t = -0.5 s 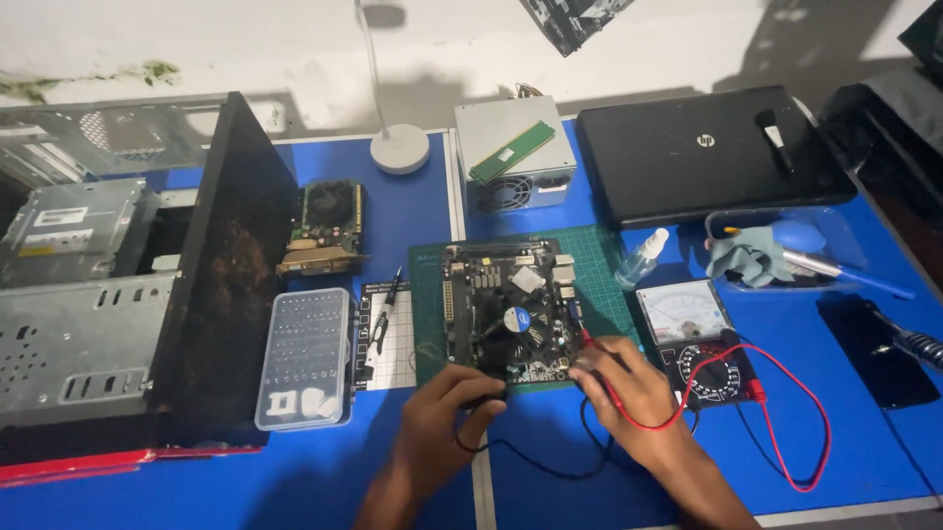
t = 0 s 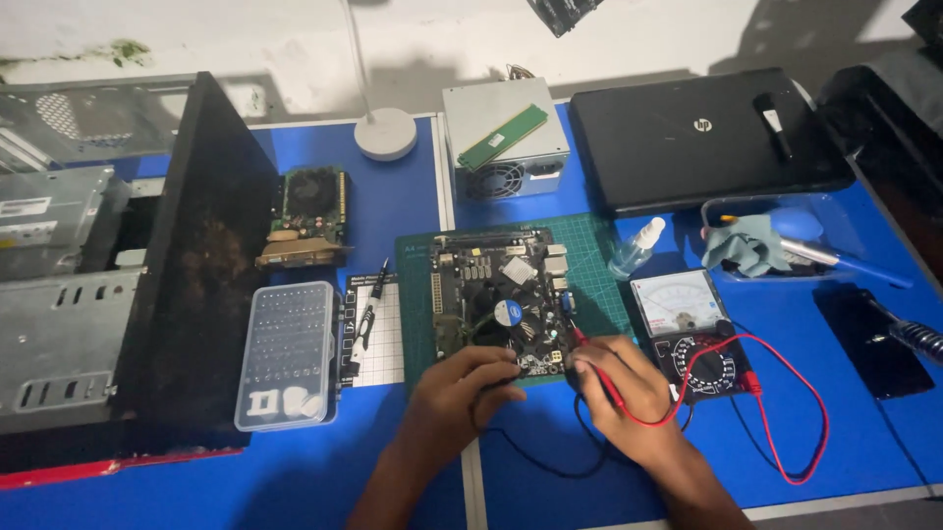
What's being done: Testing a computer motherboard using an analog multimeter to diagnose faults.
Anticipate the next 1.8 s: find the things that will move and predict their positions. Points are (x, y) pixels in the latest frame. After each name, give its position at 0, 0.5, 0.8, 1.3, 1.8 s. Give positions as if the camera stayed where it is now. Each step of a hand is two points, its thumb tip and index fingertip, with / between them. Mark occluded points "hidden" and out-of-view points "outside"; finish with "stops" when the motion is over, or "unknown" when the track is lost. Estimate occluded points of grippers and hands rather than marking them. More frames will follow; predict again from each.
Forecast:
black multimeter probe with lead: (501, 384) (504, 365) (510, 368) (502, 366) (503, 362)
left hand: (523, 392)/(515, 371) (530, 368)/(517, 360) stops
right hand: (584, 361)/(574, 357) (591, 359)/(589, 351) (588, 361)/(580, 351) (594, 329)/(593, 340) (584, 334)/(589, 344)

